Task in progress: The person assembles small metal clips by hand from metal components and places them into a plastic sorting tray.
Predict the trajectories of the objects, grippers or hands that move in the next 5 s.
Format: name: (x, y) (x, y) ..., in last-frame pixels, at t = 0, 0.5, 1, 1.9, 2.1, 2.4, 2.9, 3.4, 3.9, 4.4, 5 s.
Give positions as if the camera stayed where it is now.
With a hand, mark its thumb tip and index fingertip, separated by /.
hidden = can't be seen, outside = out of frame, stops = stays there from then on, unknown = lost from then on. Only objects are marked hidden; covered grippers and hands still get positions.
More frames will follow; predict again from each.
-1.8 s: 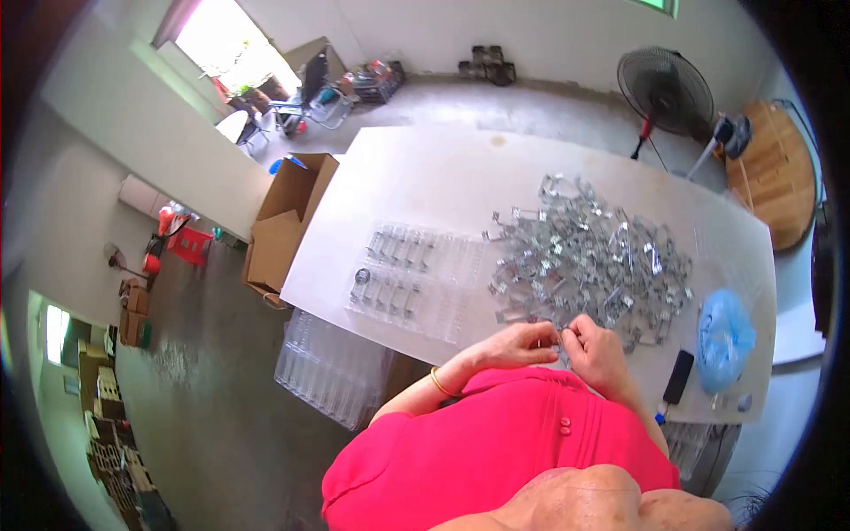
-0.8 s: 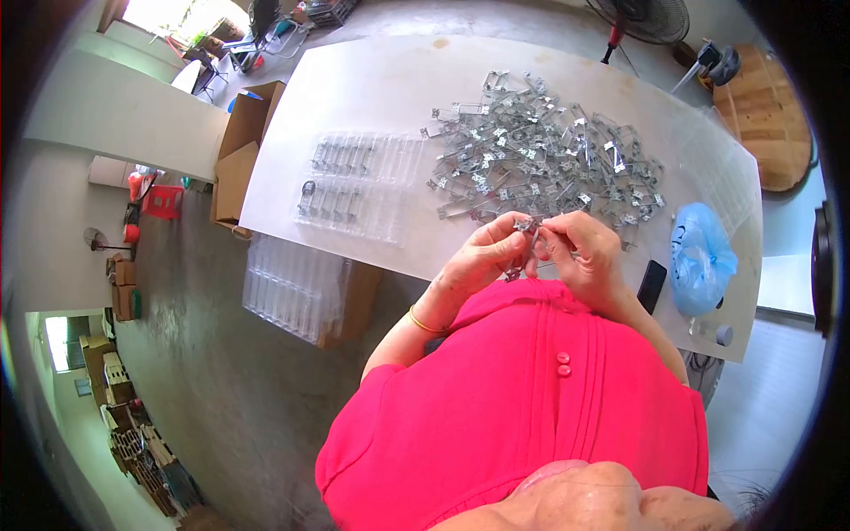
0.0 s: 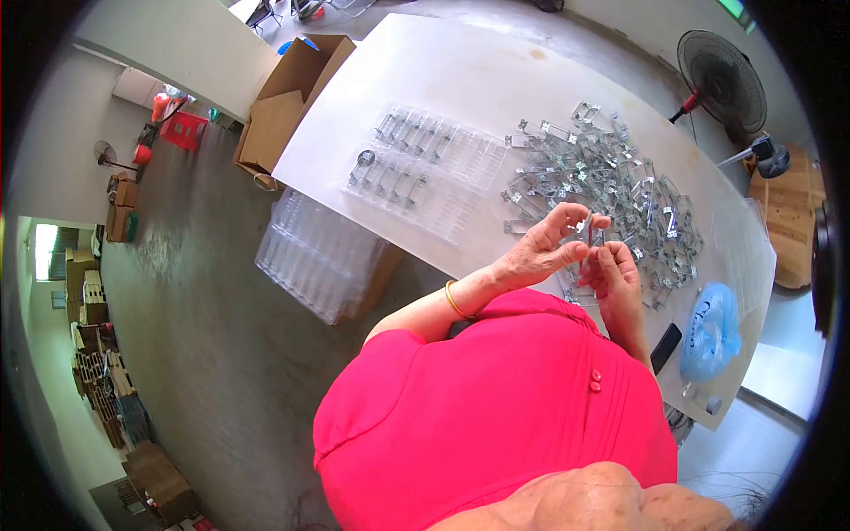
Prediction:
small metal clip: (588, 231) (564, 202) (554, 209) (603, 256) (604, 261) (599, 260) (547, 248) (456, 219) (430, 194) (420, 190) (423, 196)
small metal clip: (599, 240) (580, 225) (571, 241) (638, 262) (625, 268) (618, 264) (571, 240) (528, 219) (523, 217) (527, 224) (537, 227)
left hand: (584, 246)/(591, 214) (542, 201)/(559, 187) (547, 212)/(547, 186) (592, 243)/(585, 239) (598, 257)/(590, 254) (593, 258)/(584, 250) (538, 245)/(536, 241) (444, 227)/(440, 229) (427, 203)/(423, 207) (429, 206)/(427, 204) (442, 198)/(441, 195)
right hand: (607, 250)/(601, 251) (590, 225)/(587, 225) (587, 235)/(584, 238) (640, 267)/(638, 263) (630, 278)/(630, 274) (620, 268)/(622, 267) (577, 237)/(576, 236) (537, 229)/(536, 229) (533, 231)/(534, 232) (530, 235)/(532, 237) (542, 240)/(543, 241)

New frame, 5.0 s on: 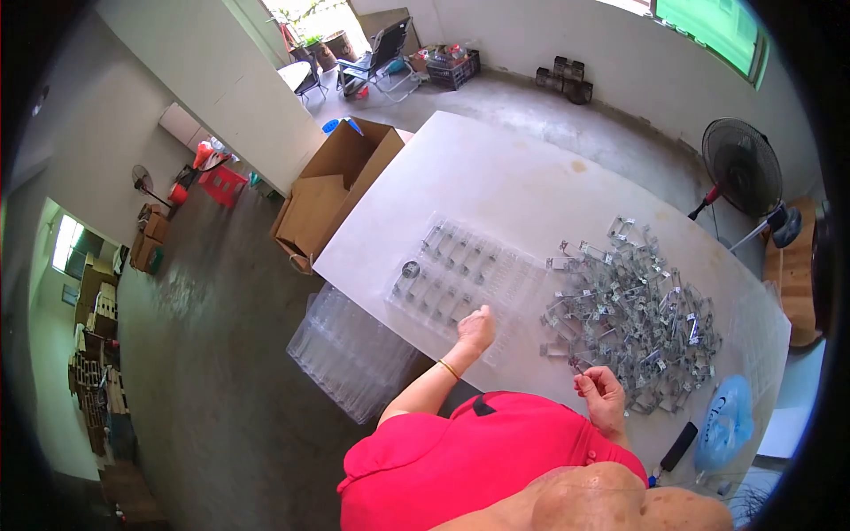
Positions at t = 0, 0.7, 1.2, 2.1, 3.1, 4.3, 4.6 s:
small metal clip: (578, 366) (623, 401) (659, 401) (669, 364) (658, 383) (629, 404) (653, 396)
small metal clip: hidden hidden (611, 364) (635, 362) (644, 378) (618, 407) (626, 380)
left hand: (484, 321)/(483, 317) (598, 387)/(600, 375) (605, 375)/(609, 366) (629, 367)/(627, 363) (640, 366)/(633, 366) (613, 414)/(614, 398) (627, 388)/(625, 388)
right hand: (581, 379)/(582, 379) (627, 405)/(630, 402) (662, 407)/(662, 407) (670, 373)/(672, 373) (662, 383)/(662, 384) (633, 389)/(631, 390) (659, 391)/(657, 393)

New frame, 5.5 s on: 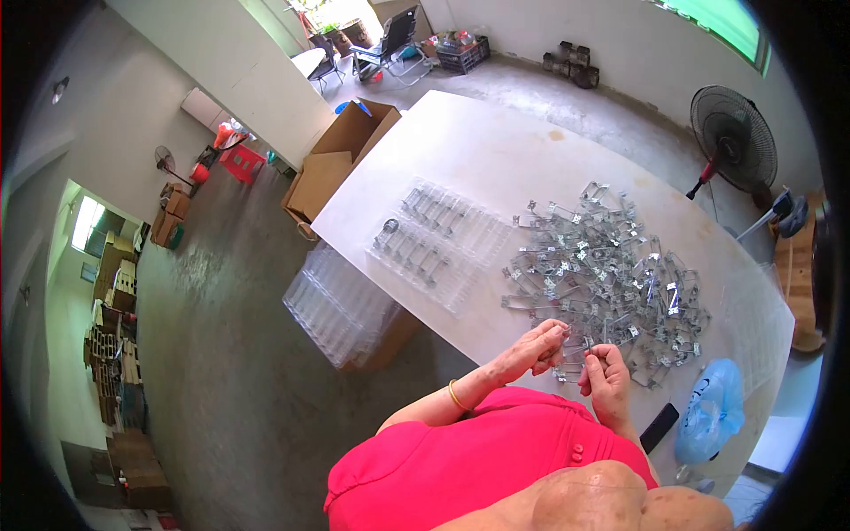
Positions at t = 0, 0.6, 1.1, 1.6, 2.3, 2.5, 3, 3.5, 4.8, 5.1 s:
small metal clip: (587, 348) (523, 287) (508, 283) (548, 322) (618, 343) (602, 352) (572, 331) (543, 310) (599, 342) (592, 346)
small metal clip: (571, 341) (508, 282) (504, 280) (540, 328) (584, 351) (567, 336) (557, 323) (531, 305) (567, 328) (567, 329)
left hand: (558, 324)/(569, 335) (494, 265)/(521, 285) (495, 276)/(508, 285) (543, 326)/(543, 321) (570, 339)/(581, 354) (559, 314)/(581, 343) (549, 305)/(563, 331) (523, 298)/(526, 314) (558, 317)/(568, 342) (556, 314)/(577, 345)
right hand: (592, 357)/(590, 356) (534, 297)/(535, 292) (515, 292)/(518, 291) (554, 324)/(551, 321) (627, 337)/(627, 344) (609, 350)/(607, 355) (580, 338)/(580, 341) (548, 312)/(551, 308) (607, 346)/(607, 336) (600, 354)/(602, 344)

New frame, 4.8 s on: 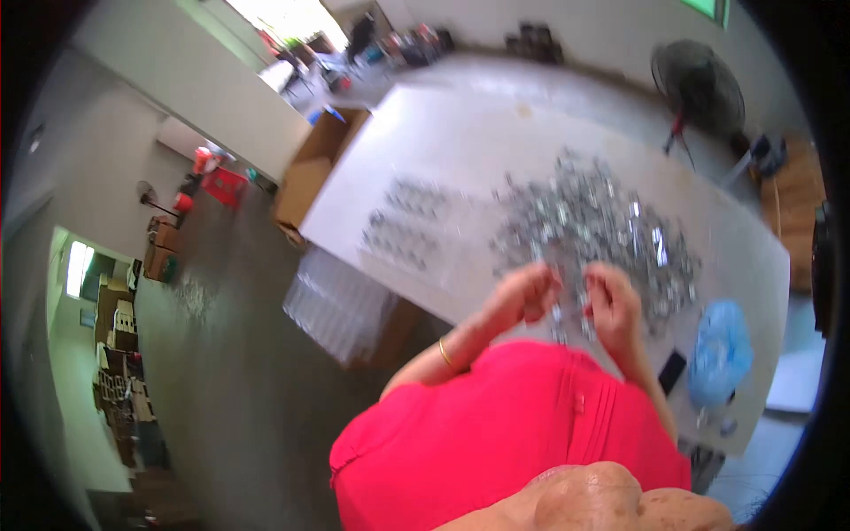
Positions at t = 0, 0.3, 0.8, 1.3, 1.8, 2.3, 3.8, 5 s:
small metal clip: (586, 283) (579, 285) (556, 275) (519, 269) (524, 276) (564, 287) (564, 239) (529, 259)
small metal clip: (554, 276) (553, 276) (544, 268) (511, 265) (511, 271) (552, 292) (523, 244) (515, 265)
left hand: (543, 267)/(557, 289) (540, 263)/(566, 290) (534, 256)/(551, 280) (512, 269)/(507, 278) (511, 277)/(504, 277) (554, 292)/(538, 301) (506, 213)/(538, 226) (516, 249)/(524, 265)
right hand: (594, 286)/(592, 276) (589, 292)/(588, 282) (564, 282)/(569, 280) (523, 272)/(520, 258) (521, 285)/(520, 266) (570, 291)/(568, 284) (565, 236)/(563, 221) (536, 262)/(541, 253)

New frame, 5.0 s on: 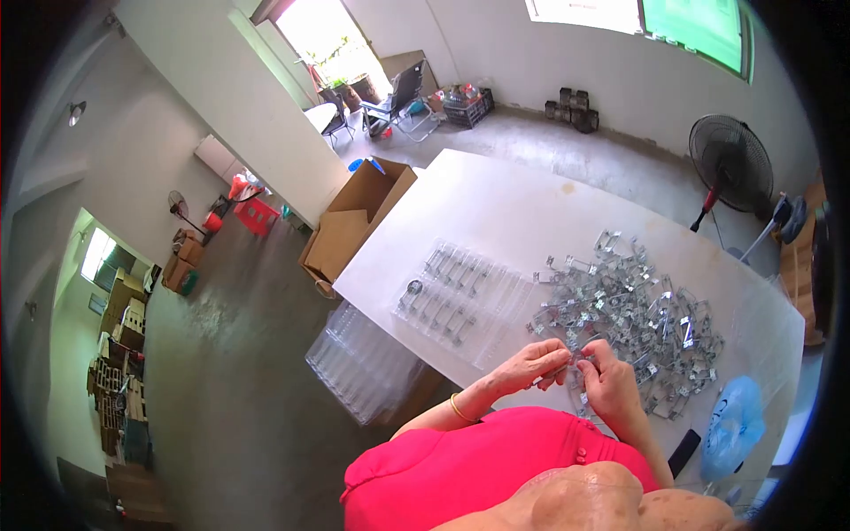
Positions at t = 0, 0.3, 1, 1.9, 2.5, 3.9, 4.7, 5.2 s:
small metal clip: (578, 361) (593, 370) (619, 395) (590, 378) (573, 370) (609, 382) (552, 334) (553, 345)
small metal clip: (563, 365) (579, 368) (605, 397) (578, 384) (565, 371) (604, 391) (528, 346) (540, 347)
left hand: (567, 351)/(570, 365) (583, 358)/(585, 371) (605, 383)/(615, 384) (582, 376)/(589, 373) (568, 370)/(569, 359) (597, 387)/(604, 383) (521, 327)/(541, 331) (539, 353)/(550, 331)
right hand: (584, 365)/(589, 357) (603, 375)/(605, 366) (626, 403)/(630, 385) (597, 386)/(601, 375) (575, 372)/(575, 367) (612, 382)/(611, 382) (561, 342)/(563, 339) (559, 349)/(562, 346)

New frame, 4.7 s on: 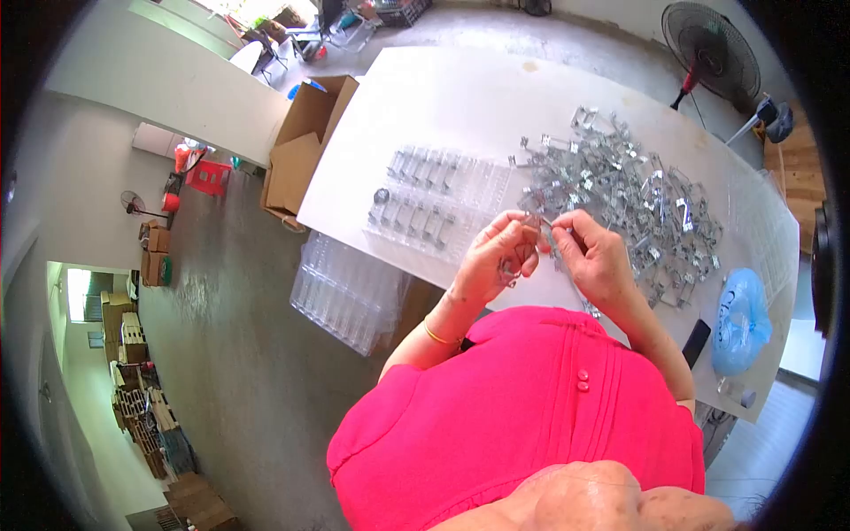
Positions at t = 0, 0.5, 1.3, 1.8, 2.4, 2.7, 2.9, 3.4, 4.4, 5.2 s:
small metal clip: (550, 226) (554, 238) (630, 277) (662, 289) (628, 256) (604, 252) (594, 265) (583, 268) (643, 290) (644, 291)
small metal clip: (523, 243) (538, 242) (615, 294) (640, 297) (602, 267) (592, 257) (584, 268) (570, 267) (625, 292) (626, 299)
left hand: (511, 221)/(536, 223) (538, 251)/(546, 222) (610, 320)/(619, 281) (635, 274)/(642, 272) (599, 245)/(610, 245) (595, 265)/(596, 251) (587, 276)/(587, 251) (579, 279)/(575, 255) (622, 308)/(630, 275) (633, 302)/(636, 270)
right hand: (563, 234)/(564, 231) (562, 243)/(564, 239) (629, 277)/(631, 277) (668, 275)/(669, 276) (638, 265)/(640, 262) (614, 259)/(617, 247) (597, 270)/(591, 254) (594, 268)/(584, 257) (652, 275)/(653, 283) (656, 280)/(654, 286)

